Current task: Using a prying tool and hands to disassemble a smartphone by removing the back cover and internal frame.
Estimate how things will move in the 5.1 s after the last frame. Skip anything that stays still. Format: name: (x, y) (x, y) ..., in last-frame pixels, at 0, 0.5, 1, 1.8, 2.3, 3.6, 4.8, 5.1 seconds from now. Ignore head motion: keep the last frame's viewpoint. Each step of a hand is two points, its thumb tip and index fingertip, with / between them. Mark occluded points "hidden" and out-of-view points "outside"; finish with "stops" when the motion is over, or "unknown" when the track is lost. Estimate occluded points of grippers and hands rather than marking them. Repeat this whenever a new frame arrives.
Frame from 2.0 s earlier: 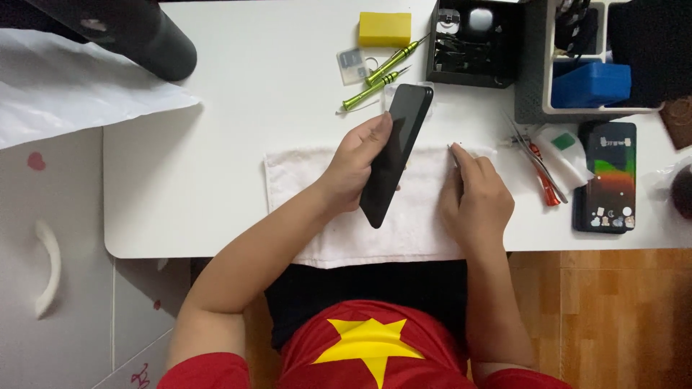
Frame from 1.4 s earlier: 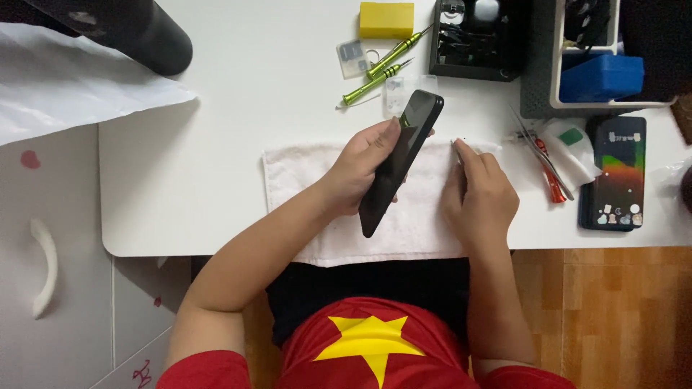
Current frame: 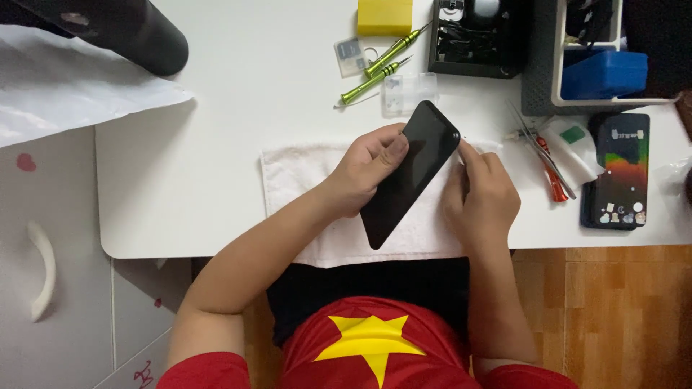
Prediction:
black smartphone: (411, 174) (426, 154) (432, 156) (436, 155) (437, 151) (452, 155) (450, 157) (460, 157)
left hand: (407, 132)/(430, 146) (421, 150)/(431, 123) (414, 191)/(437, 131) (408, 198)/(434, 125) (408, 197)/(421, 122) (406, 201)/(440, 141) (414, 202)/(434, 139) (419, 202)/(449, 147)
right hand: (464, 166)/(461, 141) (402, 201)/(439, 143) (406, 215)/(442, 141) (404, 215)/(437, 148) (402, 198)/(447, 144) (424, 182)/(494, 124) (423, 176)/(519, 120) (431, 175)/(512, 124)

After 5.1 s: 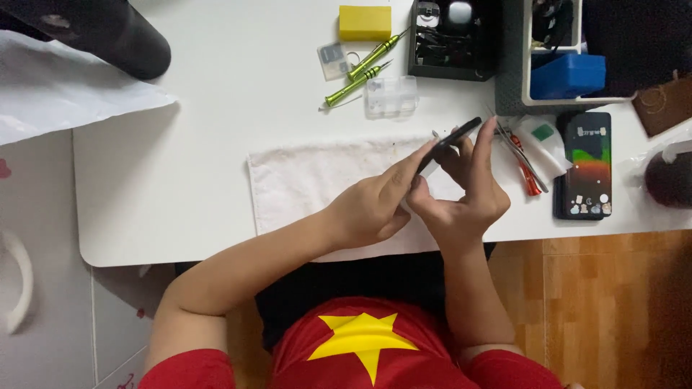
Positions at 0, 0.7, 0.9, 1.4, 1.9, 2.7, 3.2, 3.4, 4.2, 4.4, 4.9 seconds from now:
black smartphone: (442, 152) (450, 159) (449, 158) (454, 160) (454, 175) (451, 189) (449, 193) (447, 197) (437, 208) (437, 209) (439, 199)
left hand: (405, 198)/(432, 143) (415, 199)/(438, 155) (414, 198)/(438, 153) (411, 193)/(441, 158) (414, 195)/(440, 166) (426, 198)/(445, 179) (428, 203)/(445, 185) (423, 200)/(444, 187) (424, 210)/(444, 195) stops
right hand: (416, 171)/(489, 121) (431, 167)/(485, 136) (429, 161)/(484, 131) (436, 160)/(491, 137) (432, 190)/(471, 120) (436, 205)/(453, 175) (454, 206)/(450, 183) (458, 206)/(450, 187) (450, 208)/(446, 199) (449, 200)/(442, 202) (456, 209)/(445, 202)

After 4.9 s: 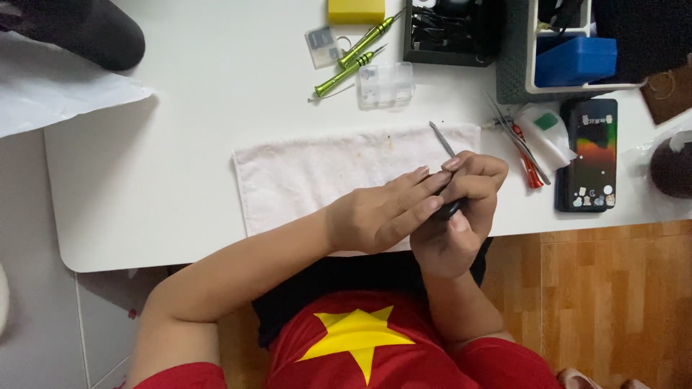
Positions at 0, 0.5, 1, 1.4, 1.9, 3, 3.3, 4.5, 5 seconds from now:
black smartphone: (438, 201) (433, 195) (427, 205) (419, 209) (419, 209) (407, 192) (402, 173) (349, 123) (384, 137)
left hand: (421, 213)/(446, 200) (423, 217)/(455, 208) (431, 246)/(463, 214) (427, 255)/(464, 229) (427, 256)/(462, 226) (390, 222)/(423, 160) (378, 186)/(407, 146) (300, 92)/(322, 82) (374, 203)/(408, 101)
right hand: (456, 212)/(444, 203) (454, 219)/(454, 206) (450, 239)/(474, 207) (451, 254)/(460, 216) (449, 253)/(448, 213) (416, 202)/(415, 145) (423, 178)/(427, 128) (367, 197)/(371, 144) (411, 80)/(397, 60)

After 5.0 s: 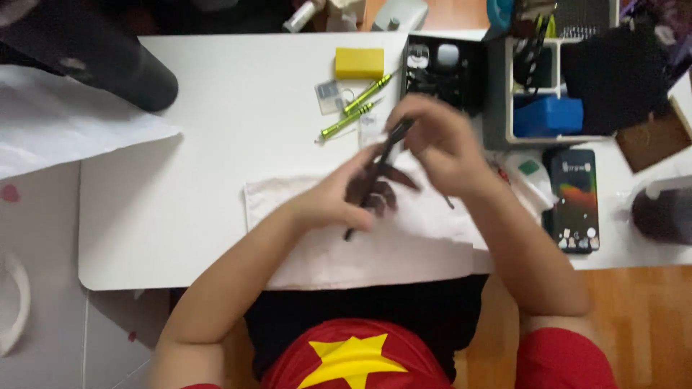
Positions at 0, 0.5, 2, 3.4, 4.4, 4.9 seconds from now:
black smartphone: (377, 176) (374, 188) (373, 198) (376, 231) stops
left hand: (367, 234)/(400, 147) (389, 230)/(393, 167) (396, 238)/(379, 179) (399, 246)/(380, 206) (399, 264)/(385, 209) (400, 261)/(385, 209)
right hand: (402, 130)/(390, 113) (394, 183)/(363, 155) (394, 221)/(371, 207) (385, 210)/(366, 209) (393, 211)/(361, 206) (389, 217)/(360, 210)

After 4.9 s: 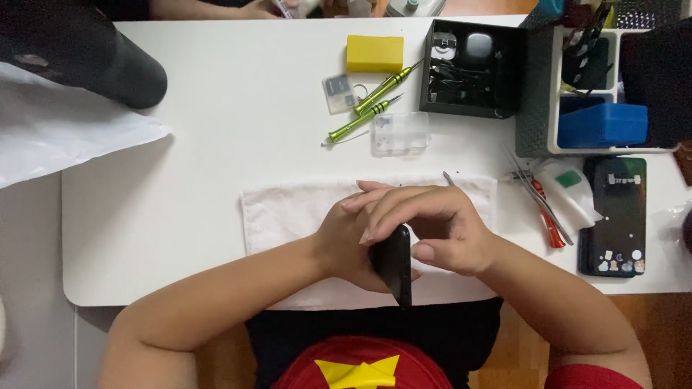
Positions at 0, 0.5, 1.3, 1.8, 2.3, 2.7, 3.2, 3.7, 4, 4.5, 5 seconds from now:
black smartphone: (393, 261) (389, 269) (388, 263) (380, 241) (373, 251) (372, 248) (371, 249) (373, 256) (372, 261) (375, 257) (378, 259)
left hand: (418, 290)/(402, 228) (417, 284)/(391, 244) (418, 277)/(387, 239) (403, 301)/(402, 191) (397, 304)/(404, 193) (404, 291)/(401, 181) (400, 292)/(403, 197) (397, 299)/(406, 223) (390, 304)/(400, 238) (388, 305)/(404, 232) (383, 320)/(403, 205)
right hand: (413, 256)/(375, 241) (403, 260)/(382, 257) (401, 251)/(381, 246) (393, 228)/(399, 198) (393, 237)/(393, 213) (406, 227)/(389, 209) (400, 225)/(383, 221) (392, 229)/(384, 235) (384, 250)/(388, 243) (378, 271)/(388, 241) (375, 305)/(394, 261)

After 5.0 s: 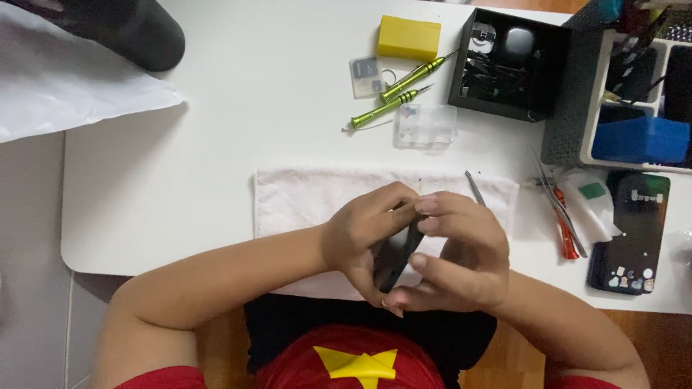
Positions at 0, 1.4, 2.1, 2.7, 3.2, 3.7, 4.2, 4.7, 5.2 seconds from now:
black smartphone: (398, 255) (384, 261) (383, 282) (397, 274) (408, 289) (424, 299) (427, 312) (430, 341) (431, 354)
left hand: (396, 317)/(430, 201) (405, 312)/(445, 257) (402, 304)/(424, 280) (411, 311)/(447, 255) (407, 323)/(432, 256) (424, 355)/(445, 263) (430, 367)/(441, 274) (445, 386)/(437, 303) (442, 354)/(425, 337)
right hand: (391, 301)/(417, 259) (374, 309)/(374, 279) (386, 287)/(377, 298) (380, 307)/(402, 296) (403, 331)/(427, 319) (452, 310)/(459, 260) (452, 324)/(450, 279) (451, 327)/(449, 310) (445, 309)/(436, 297)

